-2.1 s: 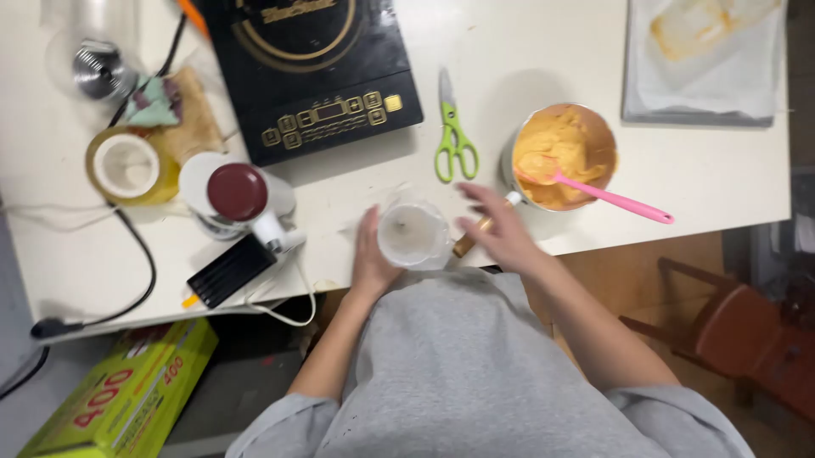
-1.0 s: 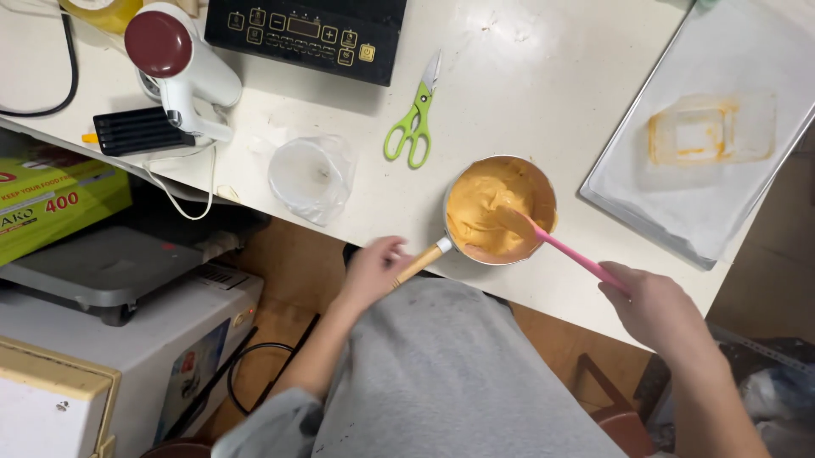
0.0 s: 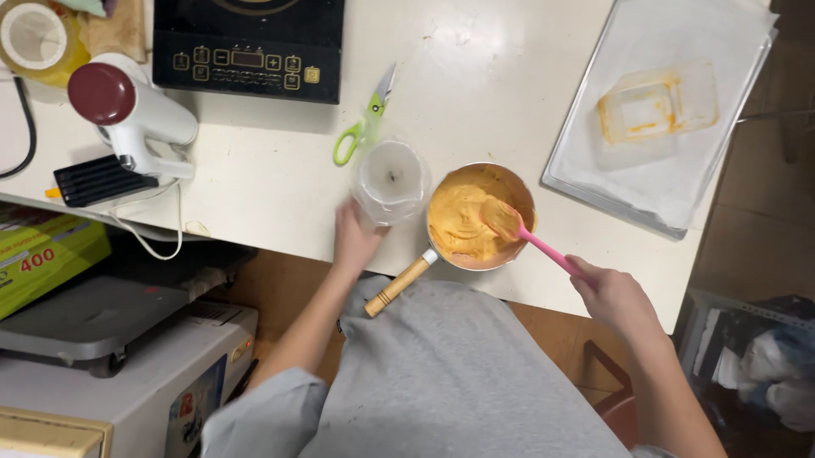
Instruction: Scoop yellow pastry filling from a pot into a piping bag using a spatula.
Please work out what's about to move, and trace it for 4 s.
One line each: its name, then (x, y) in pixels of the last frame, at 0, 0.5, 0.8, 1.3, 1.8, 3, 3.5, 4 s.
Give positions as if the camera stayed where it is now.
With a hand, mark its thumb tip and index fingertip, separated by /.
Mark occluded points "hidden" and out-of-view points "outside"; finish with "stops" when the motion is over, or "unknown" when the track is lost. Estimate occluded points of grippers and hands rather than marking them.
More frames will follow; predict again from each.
pink spatula: (541, 246) (561, 235) (535, 197) (532, 239) (588, 223) (507, 257) (569, 236) (531, 239)
saucepan with wooden handle: (479, 218) (489, 210) (488, 217) (487, 219) (509, 224) (480, 204) (460, 199) (460, 199)
left hand: (389, 223)/(359, 194) (435, 267)/(415, 263) (423, 263)/(403, 256) (422, 276)/(411, 267) (452, 280)/(438, 286) (427, 256)/(417, 274) (381, 243)/(371, 242) (352, 214)/(331, 157)
right hand: (574, 279)/(570, 259) (596, 267)/(605, 273) (569, 210)/(577, 211) (579, 253)/(579, 241) (616, 242)/(620, 236) (535, 280)/(525, 283) (590, 272)/(581, 267) (555, 292)/(549, 284)

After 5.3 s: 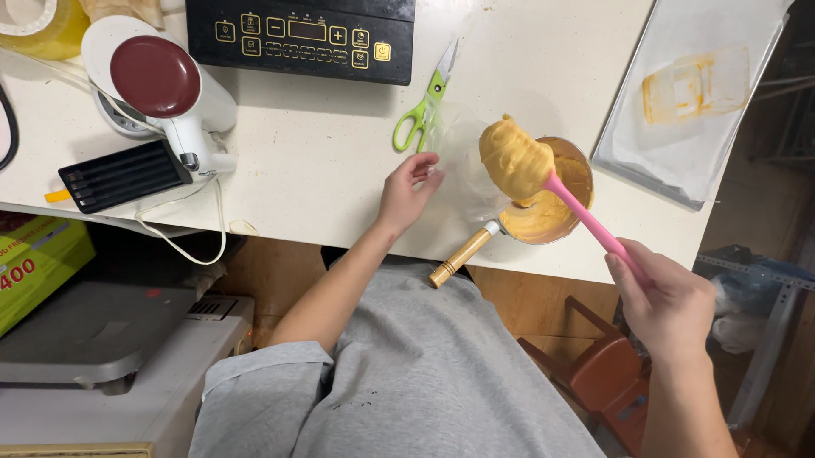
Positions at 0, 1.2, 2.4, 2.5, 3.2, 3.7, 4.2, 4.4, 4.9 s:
pink spatula: (568, 198) (568, 203) (576, 205) (577, 205) (617, 234) (552, 246) (571, 232) (579, 193) (585, 176)
saucepan with wooden handle: (545, 197) (545, 197) (545, 197) (545, 197) (545, 197) (552, 190) (561, 188) (560, 188) (551, 188)
clear cup lined with piping bag: (475, 165) (476, 162) (475, 162) (475, 162) (492, 168) stops
left hand: (443, 178)/(436, 157) (424, 160)/(417, 148) (420, 158)/(413, 147) (420, 158)/(413, 147) (403, 211)/(405, 219) (483, 247)/(475, 239) (489, 243)/(480, 227) stops
right hand: (612, 254)/(623, 236) (606, 259)/(616, 243) (613, 260)/(621, 246) (614, 264)/(624, 248) (633, 293)/(621, 288) (595, 290)/(572, 258) (623, 273)/(593, 246) (627, 238)/(600, 209) (633, 225)/(604, 196)

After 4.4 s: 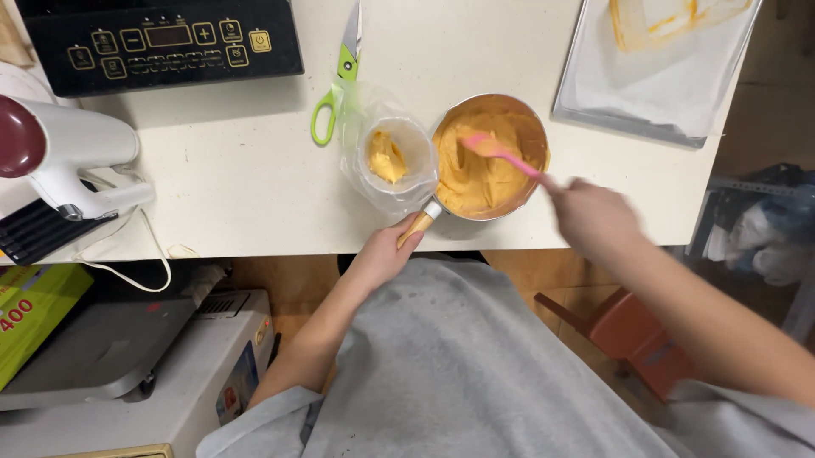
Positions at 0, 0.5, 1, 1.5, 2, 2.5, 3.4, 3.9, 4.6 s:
pink spatula: (514, 160) (514, 140) (527, 122) (496, 203) (484, 203) (506, 201) (537, 164) (502, 168) (461, 172)
saucepan with wooden handle: (489, 158) (476, 161) (474, 157) (486, 150) (515, 152) (518, 153) (458, 191) (455, 183) (459, 176)
left hand: (420, 233)/(417, 211) (416, 233)/(412, 210) (417, 235)/(414, 213) (427, 231)/(423, 206) (427, 234)/(422, 210) (426, 228)/(421, 205) (436, 232)/(436, 216) (439, 231)/(439, 212) (437, 230)/(437, 208)
right hand: (571, 206)/(543, 175) (572, 192)/(542, 160) (581, 160)/(559, 129) (524, 227)/(510, 218) (506, 230)/(494, 213) (529, 238)/(515, 219) (605, 224)/(601, 179) (570, 213)/(551, 170) (525, 213)/(524, 177)

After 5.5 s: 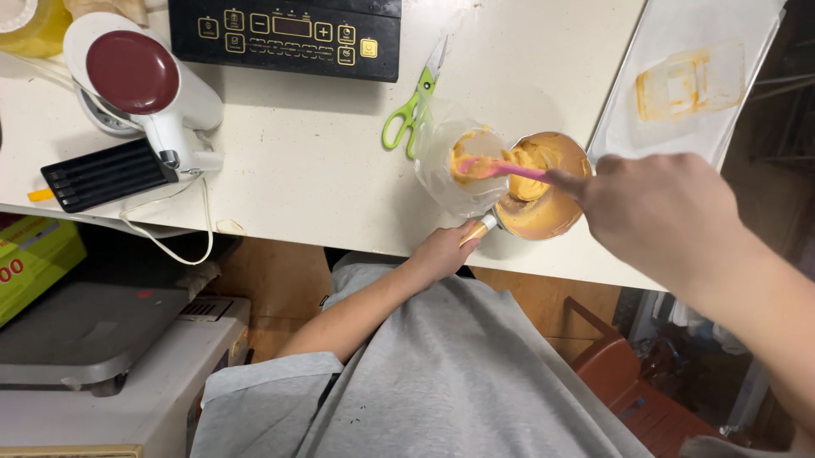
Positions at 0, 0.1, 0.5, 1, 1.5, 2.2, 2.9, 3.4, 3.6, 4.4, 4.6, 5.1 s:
pink spatula: (522, 172) (518, 168) (514, 169) (533, 174) (591, 181) (616, 199) (619, 207) (598, 228) (578, 212) (594, 200) (611, 198) (533, 233)
left hand: (475, 243)/(474, 223) (476, 243)/(475, 223) (475, 243)/(474, 222) (475, 241)/(476, 223) (472, 240)/(473, 223) (472, 239)/(472, 221) (473, 236)/(471, 216) (467, 240)/(467, 236) (474, 235)/(470, 248) (485, 243)/(473, 238) (491, 248)/(476, 243) (496, 252)/(484, 253)
right hand: (591, 192)/(562, 171) (595, 192)/(546, 164) (582, 189)/(536, 166) (618, 207)/(574, 175) (673, 218)/(644, 190) (686, 252)/(676, 219) (696, 268)/(688, 237) (641, 289)/(639, 265) (589, 252)/(592, 235) (629, 233)/(619, 216) (640, 233)/(637, 213) (550, 255)/(542, 247)

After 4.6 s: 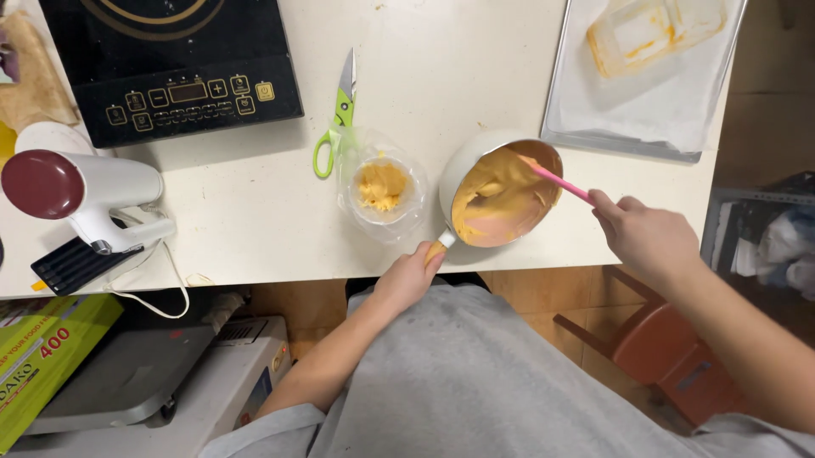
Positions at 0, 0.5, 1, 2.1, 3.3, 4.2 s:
pink spatula: (558, 181) (491, 228) (484, 210) (453, 211) (443, 216) (436, 213)
saucepan with wooden handle: (500, 190) (501, 185) (497, 180) (467, 186) (465, 185) (472, 190)
left hand: (440, 256)/(430, 250) (450, 256)/(445, 257) (441, 250)/(437, 251) (430, 257)/(432, 254) (428, 256)/(428, 251) (424, 252)/(424, 248)
right hand: (594, 216)/(591, 192) (511, 250)/(505, 241) (504, 247)/(492, 236) (488, 272)/(487, 247) (468, 275)/(473, 253) (458, 277)/(460, 251)

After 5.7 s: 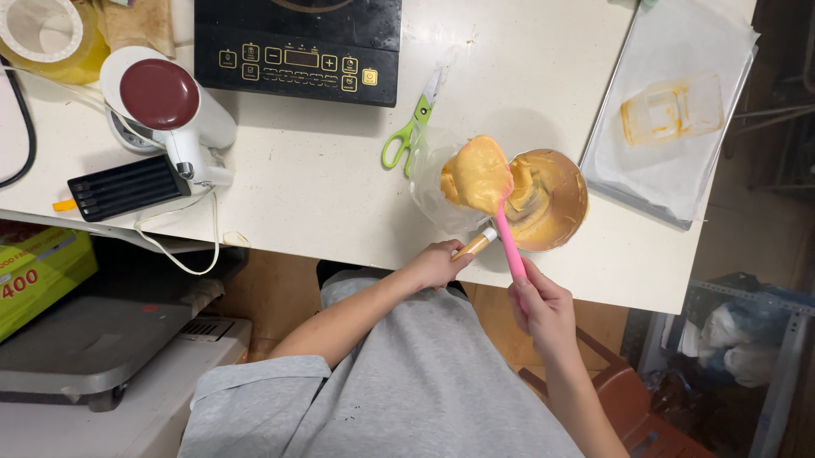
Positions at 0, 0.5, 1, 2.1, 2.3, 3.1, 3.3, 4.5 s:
pink spatula: (503, 225) (503, 219) (496, 232) (591, 233) (593, 213) (578, 223) (616, 187) (635, 211)
saucepan with wooden handle: (541, 201) (540, 201) (540, 201) (542, 199) (536, 199) (568, 199) (557, 199) (593, 197)
left hand: (472, 256)/(465, 255) (460, 240)/(464, 222) (436, 211)/(466, 213) (477, 270)/(468, 244) (477, 266)/(471, 242) (492, 263)/(487, 240) (493, 267)/(482, 265) (529, 256)/(510, 247)
right hand: (520, 280)/(512, 257) (515, 279)/(521, 255) (525, 294)/(519, 267) (611, 288)/(613, 267) (614, 241)/(610, 238) (630, 225)/(605, 222) (683, 209)/(654, 194) (673, 239)/(658, 222)

